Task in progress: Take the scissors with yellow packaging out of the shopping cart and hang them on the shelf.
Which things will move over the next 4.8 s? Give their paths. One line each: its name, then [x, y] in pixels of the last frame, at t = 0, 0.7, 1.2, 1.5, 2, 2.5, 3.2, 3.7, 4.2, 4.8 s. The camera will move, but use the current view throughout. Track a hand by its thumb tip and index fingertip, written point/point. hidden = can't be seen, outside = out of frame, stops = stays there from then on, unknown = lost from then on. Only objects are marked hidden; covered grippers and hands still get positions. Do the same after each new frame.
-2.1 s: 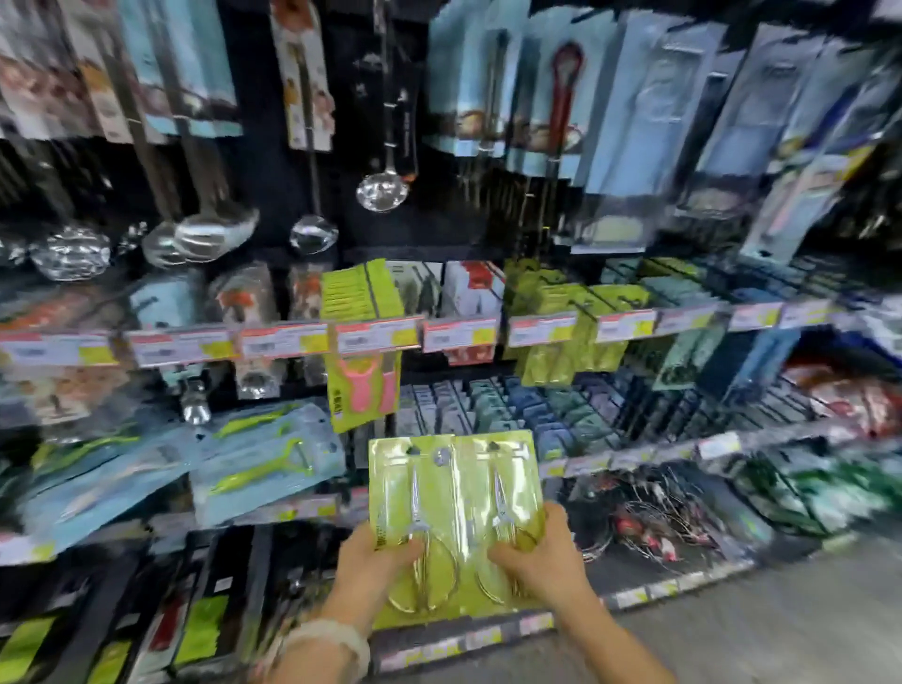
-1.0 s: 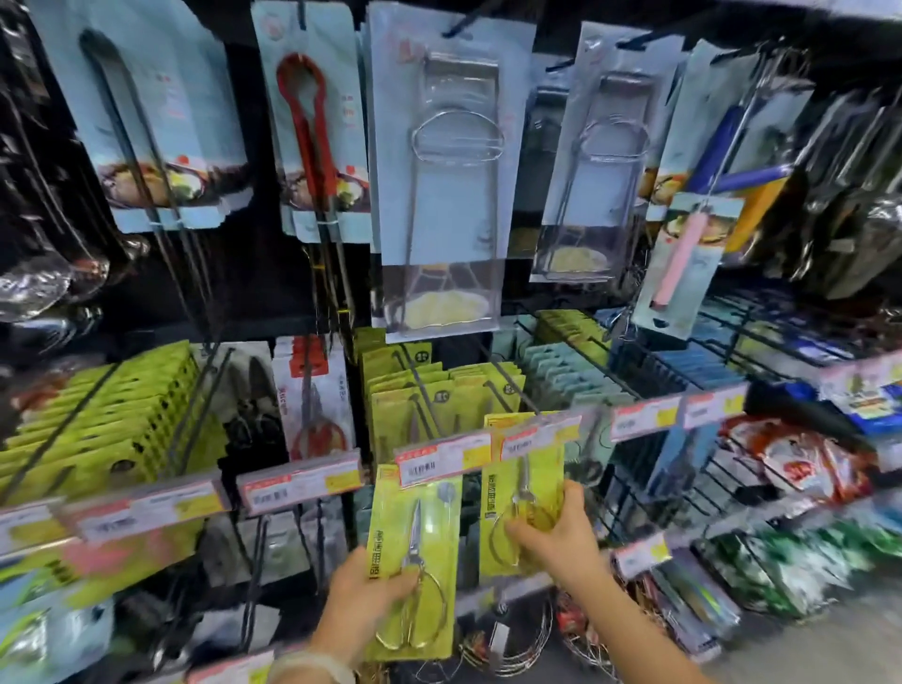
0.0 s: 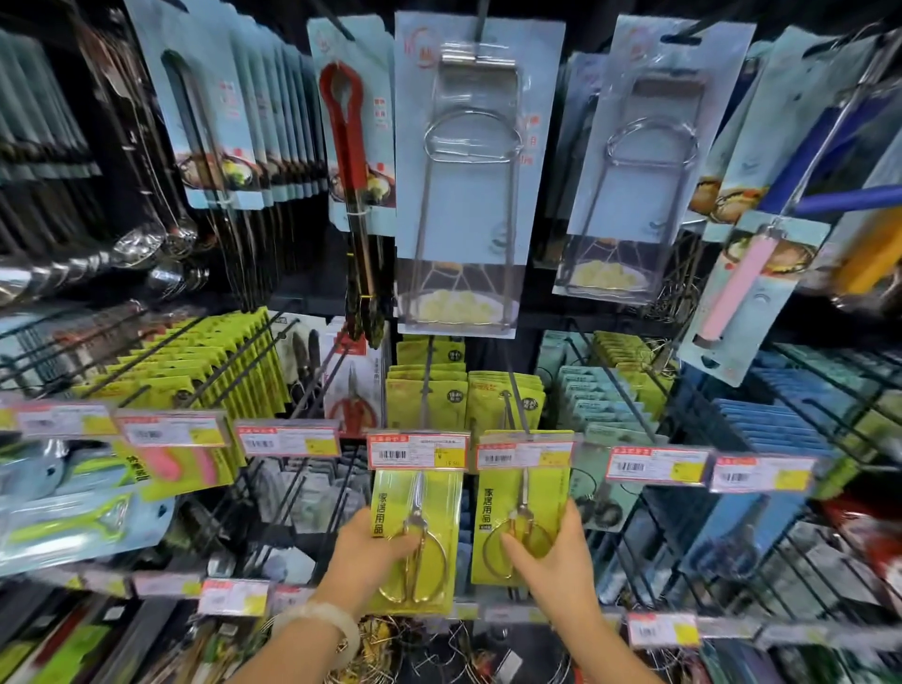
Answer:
scissors in yellow packaging: [416, 527] [417, 512] [415, 513] [413, 520] [497, 544] [505, 506] [508, 434] stops
scissors in yellow packaging: [521, 509] [516, 495] [506, 486] [504, 435] [504, 408] [504, 408] hidden hidden hidden hidden
left hand: [426, 528]/[398, 519] [424, 513]/[380, 485] [422, 515]/[382, 486] [417, 526]/[394, 496] [477, 526]/[483, 541] [487, 496]/[492, 507] [438, 536]/[410, 502] outside outside outside
right hand: [494, 533]/[565, 487] [493, 522]/[565, 481] [490, 513]/[545, 488] [485, 479]/[527, 473] [515, 542]/[517, 536] [524, 497]/[524, 480] [479, 528]/[500, 516] [44, 632]/[34, 578] outside outside

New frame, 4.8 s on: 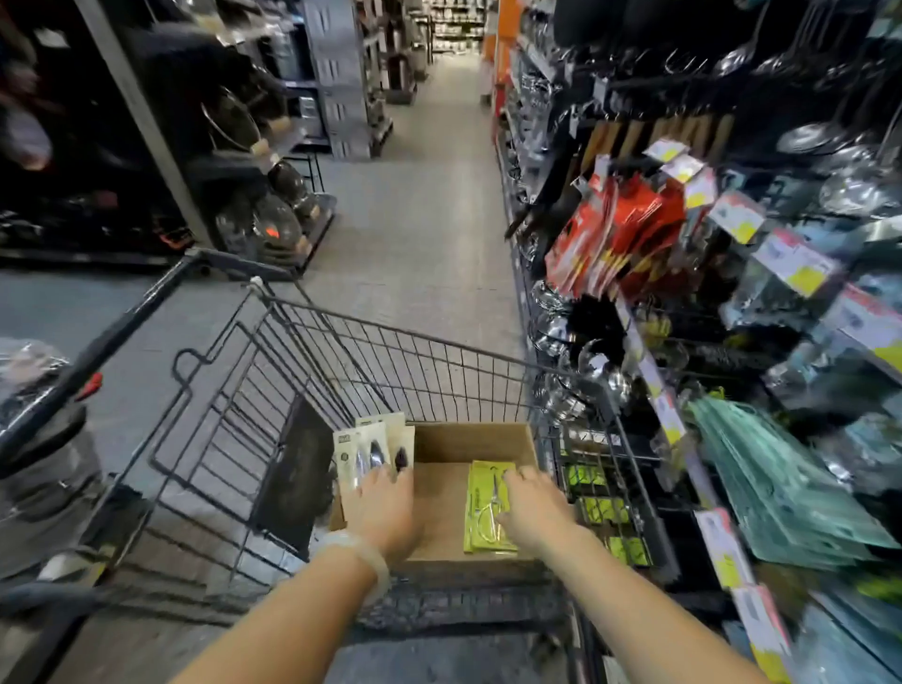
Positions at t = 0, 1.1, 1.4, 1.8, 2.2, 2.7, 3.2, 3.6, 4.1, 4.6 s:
scissors in yellow packaging: [489, 505] [480, 491] [446, 494] [451, 487] [511, 430] outside hidden hidden hidden hidden
scissors in yellow packaging: hidden [505, 483] [486, 496] [490, 494] [557, 462] outside hidden hidden hidden hidden
left hand: [419, 510]/[406, 465] [475, 504]/[457, 504] [439, 506]/[427, 503] [450, 497]/[442, 498] [514, 455]/[509, 440] outside unknown
right hand: [498, 512]/[506, 478] [494, 509]/[504, 494] [476, 505]/[517, 483] [491, 500]/[505, 498] [548, 472]/[564, 476] outside unknown

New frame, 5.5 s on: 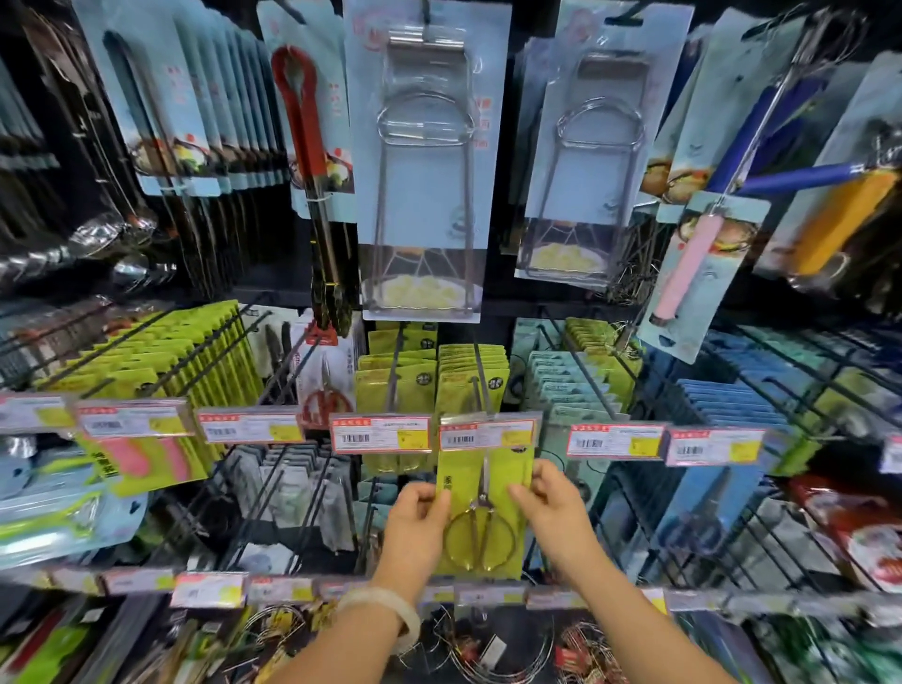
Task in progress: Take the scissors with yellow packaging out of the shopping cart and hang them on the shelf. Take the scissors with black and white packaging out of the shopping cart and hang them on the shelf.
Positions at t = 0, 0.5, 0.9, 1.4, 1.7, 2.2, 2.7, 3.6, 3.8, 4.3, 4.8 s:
scissors in yellow packaging: [483, 498] [477, 492] [474, 423] hidden hidden hidden hidden hidden hidden hidden hidden
left hand: [448, 490]/[450, 498] [441, 478]/[442, 483] [402, 528]/[371, 497] outside outside unknown
right hand: [508, 487]/[516, 489] [499, 475]/[500, 471] [453, 512]/[478, 497] [93, 627]/[76, 575] outside outside outside outside outside outside outside

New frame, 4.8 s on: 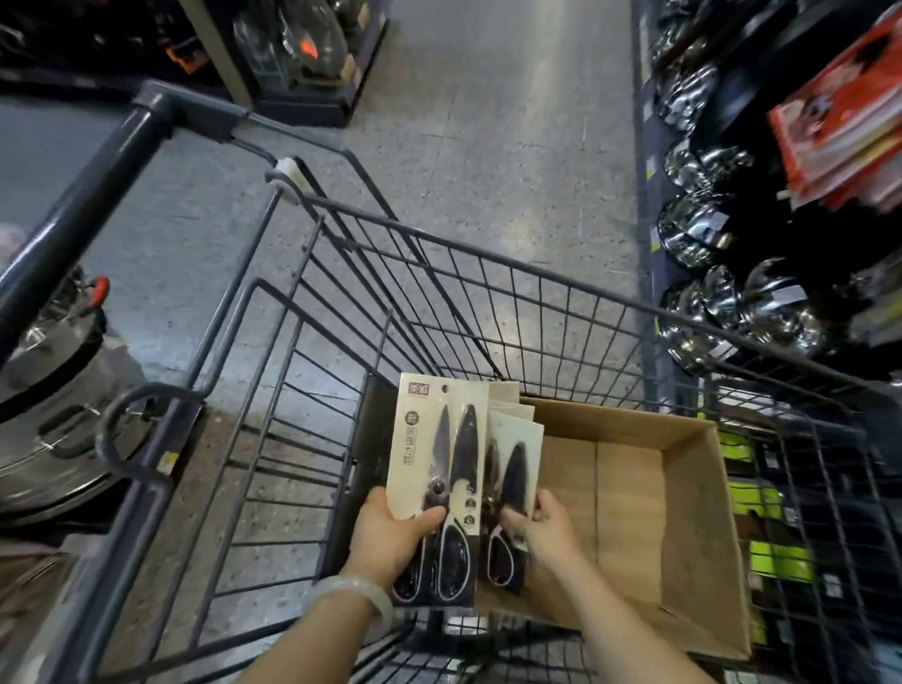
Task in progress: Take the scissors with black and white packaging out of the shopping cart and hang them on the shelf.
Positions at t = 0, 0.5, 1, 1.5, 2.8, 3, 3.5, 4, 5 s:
scissors in black and white packaging: [437, 488] [734, 522] hidden hidden hidden hidden hidden hidden hidden
scissors in black and white packaging: [510, 496] [855, 589] hidden hidden hidden hidden hidden hidden hidden
left hand: [442, 513]/[412, 497] [722, 573]/[685, 516] unknown
right hand: [503, 513]/[510, 497] [844, 595]/[849, 568] unknown

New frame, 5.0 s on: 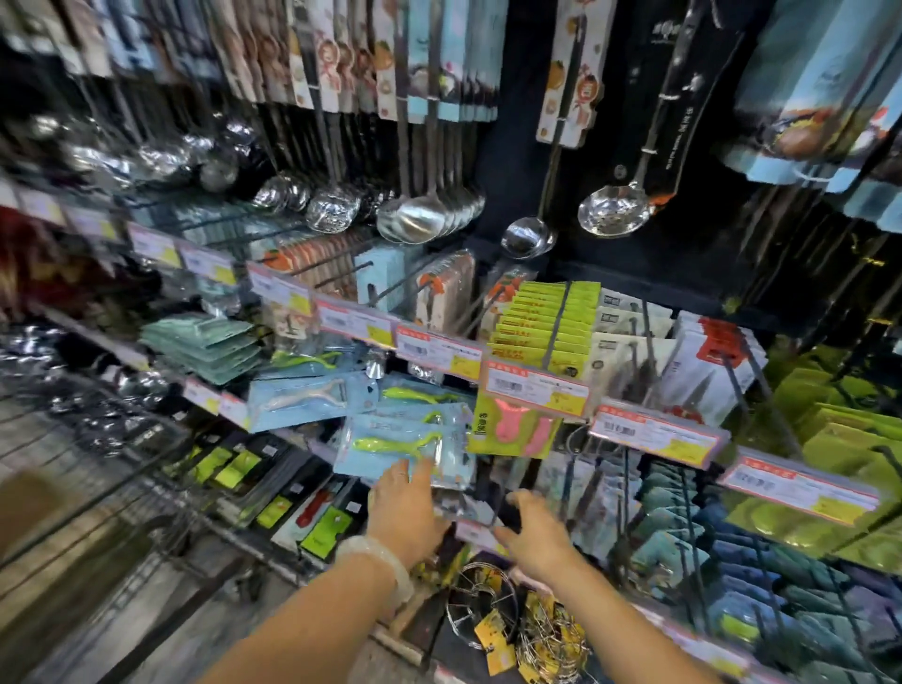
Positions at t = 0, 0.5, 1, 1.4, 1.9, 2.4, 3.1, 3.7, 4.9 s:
scissors in black and white packaging: hidden outside outside outside outside outside outside outside [493, 571]
scissors in black and white packaging: hidden hidden hidden hidden hidden hidden outside outside [613, 548]
left hand: [449, 505]/[425, 450] outside outside outside outside outside outside outside [489, 607]/[464, 568]
right hand: [489, 524]/[502, 501] [23, 512]/[41, 475] outside outside outside outside outside outside [642, 535]/[634, 548]

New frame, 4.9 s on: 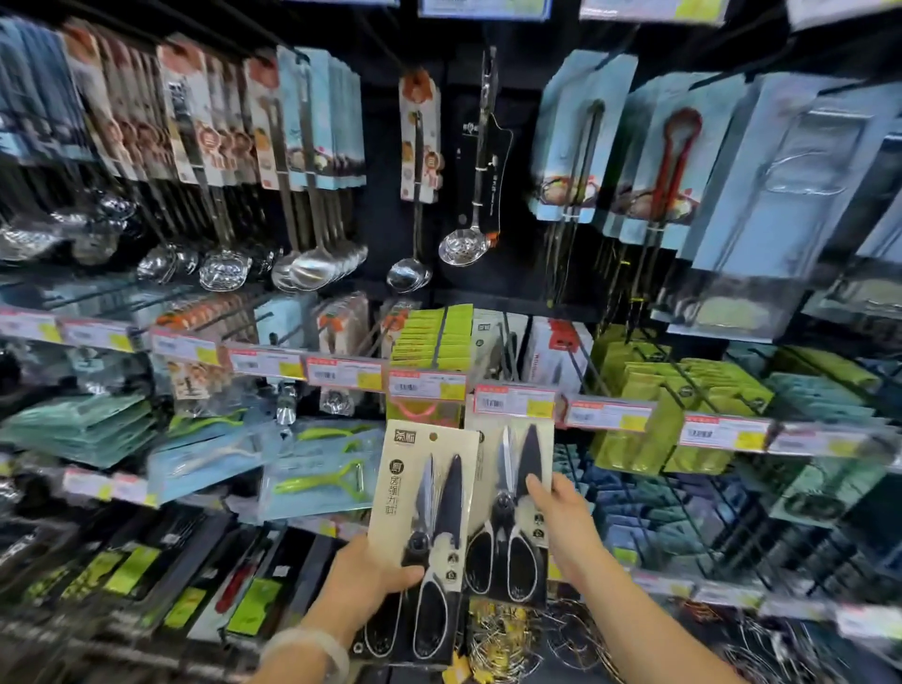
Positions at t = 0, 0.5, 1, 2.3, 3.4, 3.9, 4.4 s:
scissors in black and white packaging: [420, 542] [402, 542] [417, 531] [493, 466] hidden hidden hidden
scissors in black and white packaging: [507, 496] [496, 484] [498, 475] [496, 357] hidden hidden hidden
left hand: [421, 570]/[396, 548] [403, 561]/[381, 535] [416, 555]/[396, 536] [495, 495]/[454, 453] outside outside outside
right hand: [524, 479]/[524, 493] [516, 463]/[516, 458] [519, 448]/[518, 446] [511, 447]/[519, 443] outside outside outside

